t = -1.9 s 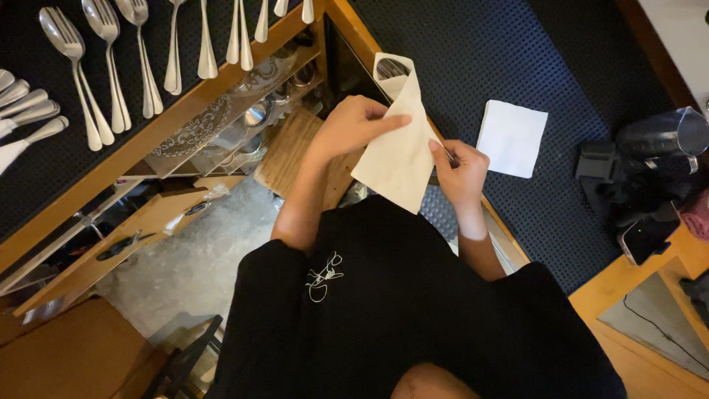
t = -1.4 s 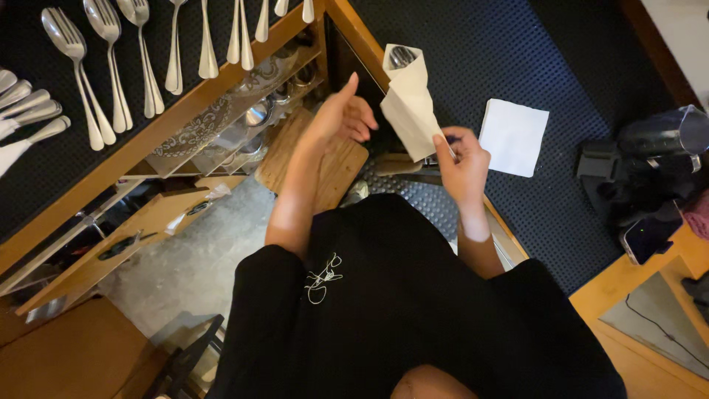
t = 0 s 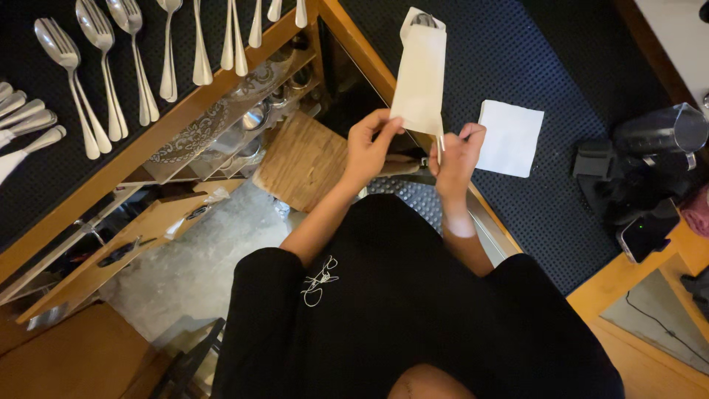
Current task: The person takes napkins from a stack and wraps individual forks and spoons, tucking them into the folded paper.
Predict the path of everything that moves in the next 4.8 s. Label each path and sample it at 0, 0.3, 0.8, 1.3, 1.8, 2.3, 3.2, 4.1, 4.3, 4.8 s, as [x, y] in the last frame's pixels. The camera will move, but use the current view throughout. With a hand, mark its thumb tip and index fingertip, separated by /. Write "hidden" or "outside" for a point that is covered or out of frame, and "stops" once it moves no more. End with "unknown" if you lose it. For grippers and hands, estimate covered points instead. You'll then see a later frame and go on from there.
white paper napkin: [421, 75] [365, 91] [286, 120] [116, 206] outside outside outside hidden hidden hidden
metal fork and spoon pair: [433, 86] [383, 115] [307, 137] [141, 197] outside outside outside hidden hidden hidden
metal fork and spoon pair: [75, 84] [75, 84] [75, 84] [75, 84] [75, 84] [57, 121] [221, 137] [370, 152] [372, 144] [412, 161]
left hand: [403, 124]/[407, 122] [384, 118]/[392, 103] [327, 129]/[326, 112] [168, 185]/[174, 181] [16, 217]/[29, 238] [80, 171]/[71, 181] [224, 104]/[204, 93] [377, 114]/[392, 115] [369, 111]/[381, 122] [421, 139]/[419, 155]
right hand: [433, 132]/[459, 132] [405, 153]/[417, 149] [356, 158]/[368, 152] [199, 171]/[199, 167] [38, 186]/[39, 174] [90, 119]/[101, 100] [238, 134]/[239, 126] [374, 155]/[376, 161] [381, 160]/[387, 157] [467, 178]/[470, 177]

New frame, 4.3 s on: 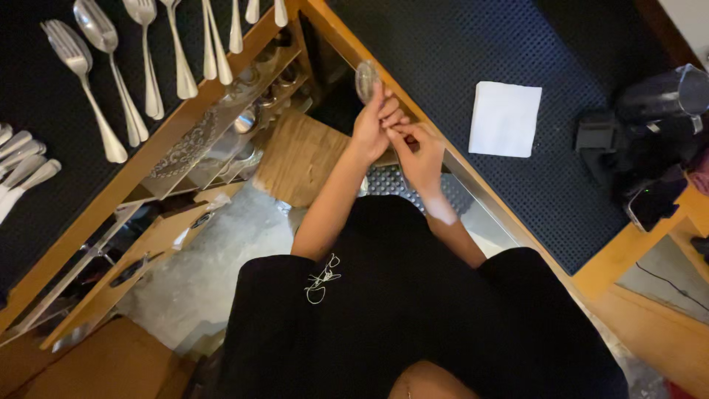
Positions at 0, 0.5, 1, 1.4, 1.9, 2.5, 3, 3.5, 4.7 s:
metal fork and spoon pair: [382, 116] [424, 131] [437, 141] [441, 166] [464, 184] [467, 125] [463, 119] [454, 162] [464, 118]
white paper napkin: hidden [507, 125] [503, 126] [522, 125] [566, 133] [501, 97] [503, 111] [455, 52] [467, 107]
left hand: [375, 85]/[388, 96] [431, 109]/[430, 126] [457, 139]/[455, 139] [467, 166]/[458, 168] [479, 169]/[494, 185] [496, 116]/[487, 118] [476, 119]/[477, 96] [425, 41]/[412, 9] [451, 112]/[455, 76]
right hand: [392, 133]/[398, 130] [482, 144]/[484, 144] [495, 150]/[494, 150] [543, 156]/[538, 149] [580, 172]/[586, 147] [467, 176]/[452, 171] [456, 161]/[448, 164] [458, 189]/[451, 193] [458, 166]/[448, 168]

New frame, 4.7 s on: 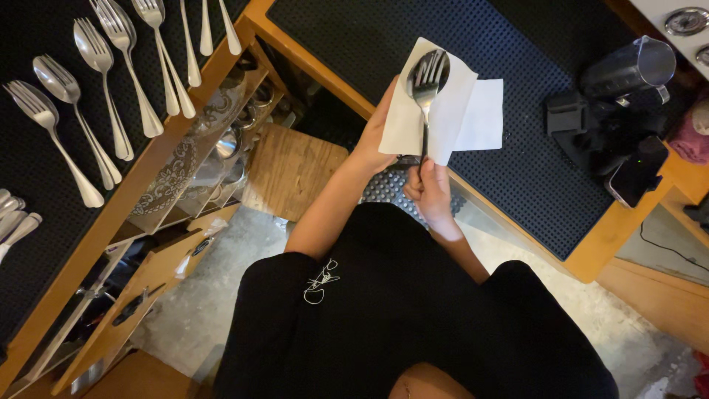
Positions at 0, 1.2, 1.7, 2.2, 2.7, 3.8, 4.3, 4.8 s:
metal fork and spoon pair: [425, 116] [385, 120] [287, 146] [244, 195] [233, 198] [245, 210] [194, 180] [210, 234]
white paper napkin: [427, 105] [392, 106] [320, 163] [259, 208] [252, 217] [256, 218] [193, 184] [192, 233]
left hand: [412, 112]/[411, 76] [361, 96]/[376, 94] [287, 140]/[288, 126] [236, 186]/[237, 175] [217, 210]/[213, 194] [219, 218]/[236, 230] [230, 204]/[219, 196] [211, 222]/[202, 217]
right hand: [430, 162]/[421, 165] [397, 143]/[394, 138] [355, 198]/[340, 181] [278, 175]/[286, 175] [267, 184]/[269, 178] [272, 193]/[267, 162] [238, 179]/[243, 149] [247, 215]/[245, 203]

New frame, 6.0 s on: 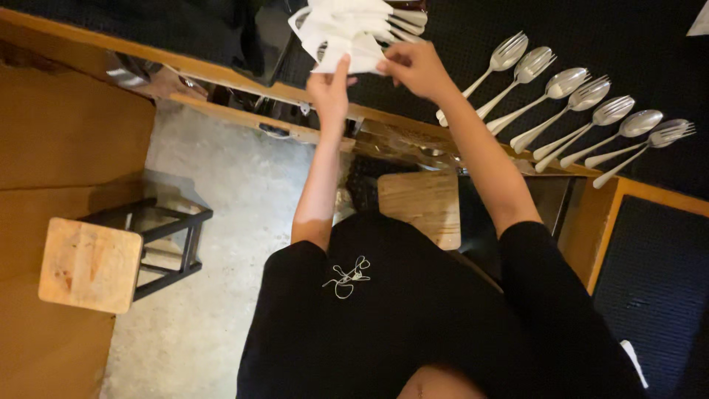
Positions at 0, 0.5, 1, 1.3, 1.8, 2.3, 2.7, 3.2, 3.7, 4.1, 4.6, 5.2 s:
metal fork and spoon pair: [366, 59] [342, 55] [342, 55] [342, 55] hidden hidden hidden hidden hidden hidden hidden hidden
white paper napkin: [346, 53] [325, 35] [292, 42] [292, 42] hidden hidden hidden hidden hidden hidden hidden hidden
stack of white napkins: [633, 361] [633, 361] [633, 361] outside outside outside [694, 321] [561, 92] [460, 30] [476, 36] stops
white paper napkin: hidden hidden hidden hidden hidden hidden hidden hidden hidden [434, 26] [417, 27] [475, 55]
left hand: [343, 56]/[344, 50] [328, 37]/[297, 39] [544, 230]/[548, 227] [578, 343]/[579, 346] [595, 395]/[593, 371] [596, 384]/[608, 367] [544, 266]/[547, 258] [420, 79]/[435, 74] [384, 68]/[384, 56] [399, 80]/[402, 72] [405, 79]/[408, 66] [420, 85]/[426, 106]
right hand: [382, 62]/[385, 64] [383, 45]/[393, 41] [625, 311]/[636, 314] [606, 383]/[607, 385] outside outside [625, 302]/[653, 317] [449, 107]/[454, 104] [434, 46]/[438, 46] [418, 46]/[425, 42] [437, 34]/[442, 31] [515, 65]/[498, 47]

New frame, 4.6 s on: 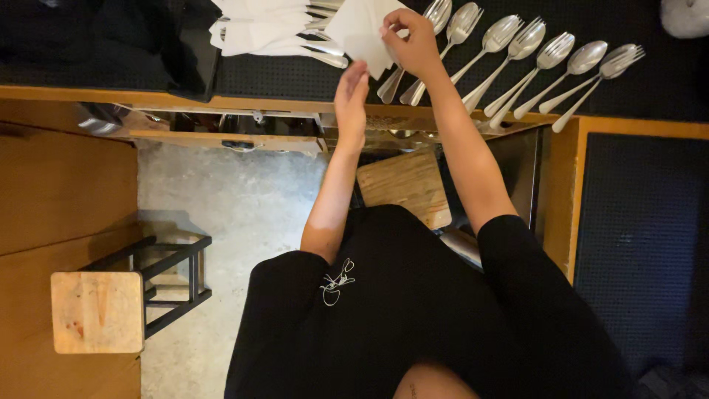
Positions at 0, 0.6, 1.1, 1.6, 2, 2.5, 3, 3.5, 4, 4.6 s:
metal fork and spoon pair: [419, 39] [419, 39] [433, 48] [373, 99] [408, 137] [408, 146] [398, 167] [392, 185] [386, 181] [371, 179]
white paper napkin: [363, 28] [421, 46] [348, 77] [371, 76] [416, 107] [439, 141] [406, 153] [395, 165] [398, 168] [357, 202]
left hand: [363, 80]/[364, 67] [378, 84]/[390, 102] [342, 81]/[327, 72] [361, 85]/[357, 71] [334, 176]/[385, 121] [368, 157]/[381, 129] [387, 184]/[376, 147] [365, 171]/[368, 177] [384, 171]/[392, 164] [366, 170]/[377, 160]
right hand: [385, 31]/[388, 27] [463, 48]/[442, 34] [418, 51]/[435, 51] [387, 120]/[389, 113] [408, 175]/[387, 168] [417, 182]/[415, 211] [411, 200]/[414, 227] [404, 215]/[399, 223] [409, 208]/[403, 210] [399, 192]/[401, 192]

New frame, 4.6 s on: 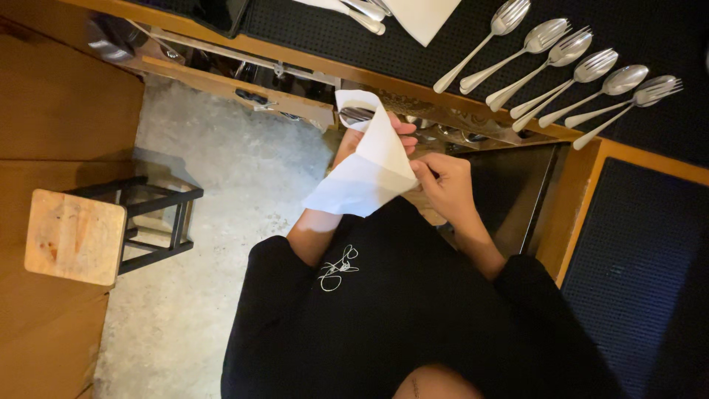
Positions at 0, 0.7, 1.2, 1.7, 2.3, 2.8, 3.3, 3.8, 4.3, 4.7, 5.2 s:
metal fork and spoon pair: [388, 142] [343, 114] [303, 164] [316, 113] [332, 117] [329, 127] [355, 18] outside stops
white paper napkin: [368, 164] [319, 128] [292, 136] [286, 120] [312, 95] [313, 107] [334, 15] outside outside stops
white paper napkin: hidden hidden hidden hidden hidden hidden hidden [463, 10] [452, 8] [438, 10] [456, 71]
left hand: [384, 131]/[397, 124] [301, 110]/[303, 109] [290, 103]/[308, 104] [311, 121]/[238, 97] [331, 118]/[336, 109] [310, 123]/[331, 107] [328, 31]/[321, 24] [334, 11]/[308, 13] [374, 58]/[366, 59] [407, 66]/[402, 48] [430, 85]/[424, 74]
right hand: [412, 161]/[414, 162] [381, 134]/[387, 133] [352, 173]/[371, 148] [363, 135]/[387, 121] [376, 150]/[400, 133] [377, 153]/[393, 142] [372, 23]/[379, 20] [447, 18]/[453, 21] [445, 18]/[449, 19] [450, 24]/[454, 25] [486, 85]/[485, 70]

